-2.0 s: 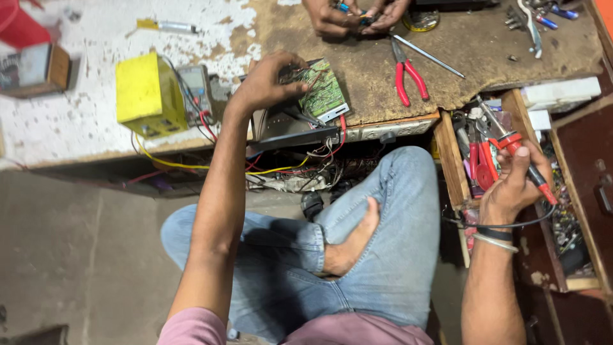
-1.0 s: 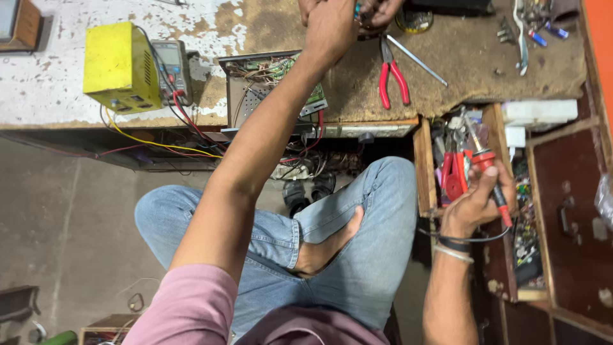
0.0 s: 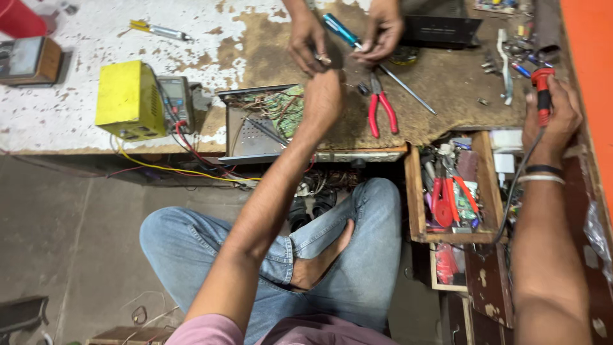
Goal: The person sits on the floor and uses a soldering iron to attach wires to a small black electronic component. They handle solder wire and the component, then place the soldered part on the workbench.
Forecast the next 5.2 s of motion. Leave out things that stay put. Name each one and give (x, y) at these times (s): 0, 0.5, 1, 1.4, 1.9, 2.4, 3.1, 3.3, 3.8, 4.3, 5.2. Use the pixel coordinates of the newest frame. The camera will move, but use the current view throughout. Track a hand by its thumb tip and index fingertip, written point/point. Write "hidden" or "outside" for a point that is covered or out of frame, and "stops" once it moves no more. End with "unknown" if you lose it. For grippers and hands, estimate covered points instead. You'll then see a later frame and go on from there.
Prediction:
red soldering iron: (543, 79) (529, 80) (529, 80) hidden hidden hidden hidden hidden hidden hidden hidden
short yellow and pink wire pair: (324, 60) (344, 104) (345, 169) (329, 209) (310, 229) (297, 235) (276, 243) (299, 284) (298, 292) stops
small black electronic component: (363, 89) (363, 89) (363, 89) (347, 95) (348, 159) (350, 258) (348, 271) (344, 281) (341, 281) (332, 275) (346, 278)
left hand: (338, 86)/(340, 84) (336, 125)/(337, 113) (333, 158)/(335, 146) (318, 193)/(318, 171) (292, 207)/(293, 194) (282, 226)/(280, 207) (279, 246)/(283, 242) (316, 291)/(316, 274) (322, 282)/(315, 268) (306, 274)/(305, 261) (309, 266)/(311, 257)

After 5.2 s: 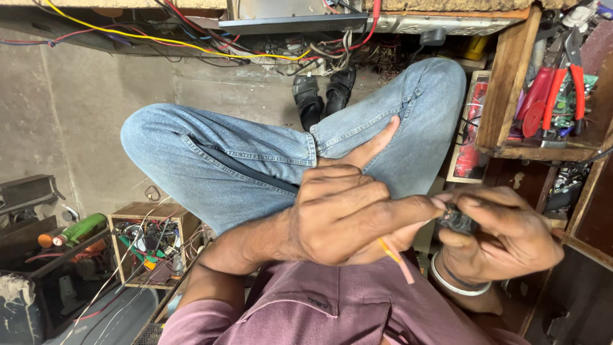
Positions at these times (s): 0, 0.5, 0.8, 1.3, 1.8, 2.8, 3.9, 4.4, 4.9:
short yellow and pink wire pair: (391, 252) (395, 250) (403, 241) (380, 220) (387, 233) (397, 228) (360, 183) (382, 188) (376, 220)
small black electronic component: (457, 220) (446, 219) (437, 212) (460, 204) (438, 209) (452, 198) (453, 185) (435, 184) (446, 188)
left hand: (411, 210)/(423, 202) (421, 209)/(412, 205) (413, 204)/(403, 188) (421, 224)/(420, 190) (407, 218)/(410, 209) (424, 217)/(437, 192) (407, 196)/(409, 157) (409, 181)/(411, 175) (422, 204)/(417, 182)
right hand: (447, 235)/(472, 198) (436, 230)/(457, 199) (424, 222)/(450, 199) (455, 211)/(484, 202) (428, 206)/(457, 213) (456, 205)/(464, 178) (457, 195)/(483, 175) (435, 195)/(459, 174) (446, 198)/(477, 176)

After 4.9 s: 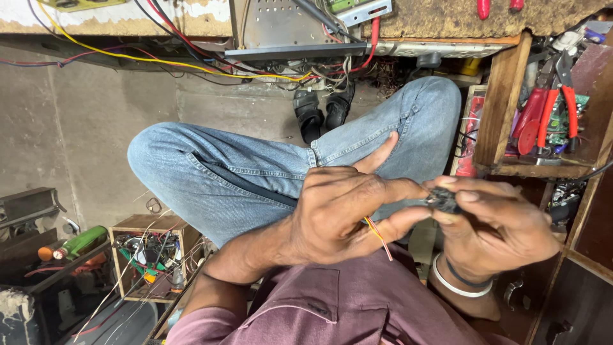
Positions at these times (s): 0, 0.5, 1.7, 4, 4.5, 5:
short yellow and pink wire pair: (375, 231) (392, 239) (350, 71) (321, 154) (341, 144) (371, 162)
small black electronic component: (442, 199) (431, 190) (479, 204) (372, 149) (392, 129) (424, 137)
round yellow flux tin: hidden hidden hidden hidden (442, 129) (442, 158)
open metal chassis with green circuit board: (305, 24) (305, 24) outside outside stops
left hand: (419, 216)/(413, 194) (387, 201)/(398, 183) (353, 70)/(343, 43) (350, 147)/(380, 137) (386, 148)/(385, 112) (419, 157)/(416, 120)
right hand: (442, 208)/(471, 187) (423, 200)/(451, 185) (478, 223)/(506, 189) unknown

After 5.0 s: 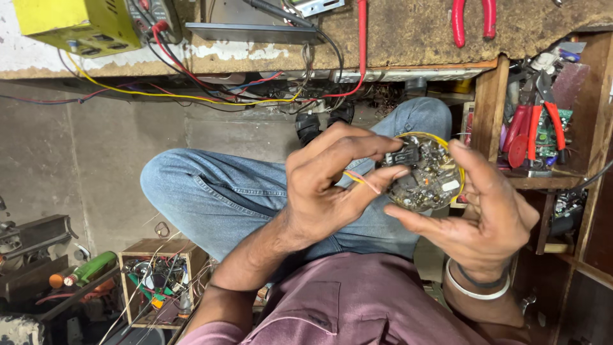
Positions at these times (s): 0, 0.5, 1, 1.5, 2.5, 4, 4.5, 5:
short yellow and pink wire pair: (358, 179) (361, 183) (358, 209) (366, 196) (383, 201) (411, 22) outside outside
small black electronic component: (402, 155) (401, 154) (402, 169) (405, 155) (414, 159) hidden (408, 18) (408, 18)
round yellow flux tin: (424, 172) (415, 174) (420, 170) (420, 173) (413, 178) outside stops
left hand: (400, 173)/(393, 141) (399, 172)/(385, 145) (403, 188)/(383, 159) (403, 167)/(386, 146) (415, 184)/(397, 160) (416, 32)/(415, 17) (380, 14)/outside outside
right hand: (388, 203)/(458, 148) (389, 195)/(446, 161) (391, 200)/(457, 156) (388, 199)/(453, 157) (386, 207)/(443, 169) outside unknown

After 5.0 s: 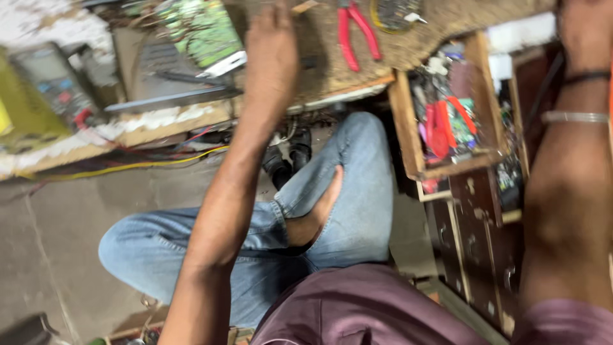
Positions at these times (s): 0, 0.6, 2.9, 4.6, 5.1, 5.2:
short yellow and pink wire pair: (303, 8) (300, 39) stops
left hand: (283, 39)/(281, 7) (292, 141)/(299, 126) outside (309, 209)/(309, 204) (301, 204)/(305, 204) (297, 204)/(302, 200)
right hand: (580, 38)/(593, 31) (508, 143)/(521, 141) (427, 150)/(436, 144) (550, 90)/(551, 81) unknown

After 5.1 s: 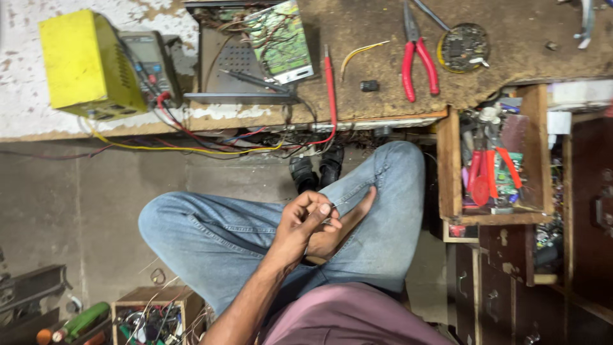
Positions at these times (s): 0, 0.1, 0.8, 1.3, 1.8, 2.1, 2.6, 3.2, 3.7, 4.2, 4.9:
red soldering iron: hidden hidden (457, 236) (440, 238) (439, 239) (439, 239) (437, 238) (433, 230) (447, 207) (462, 207) (478, 219)
small white solder wire spool: (326, 213) (323, 214) (319, 224) (316, 242) (315, 241) (317, 241) (320, 238) (305, 220) (249, 156) (208, 109) (200, 97)
left hand: (326, 207)/(329, 208) (323, 206)/(328, 204) (338, 221)/(328, 204) (340, 233)/(319, 219) (339, 232)/(318, 217) (339, 232)/(320, 217) (342, 232)/(320, 216) (323, 211)/(301, 194) (200, 111)/(197, 93) (218, 99)/(200, 83) (373, 90)/(360, 72)

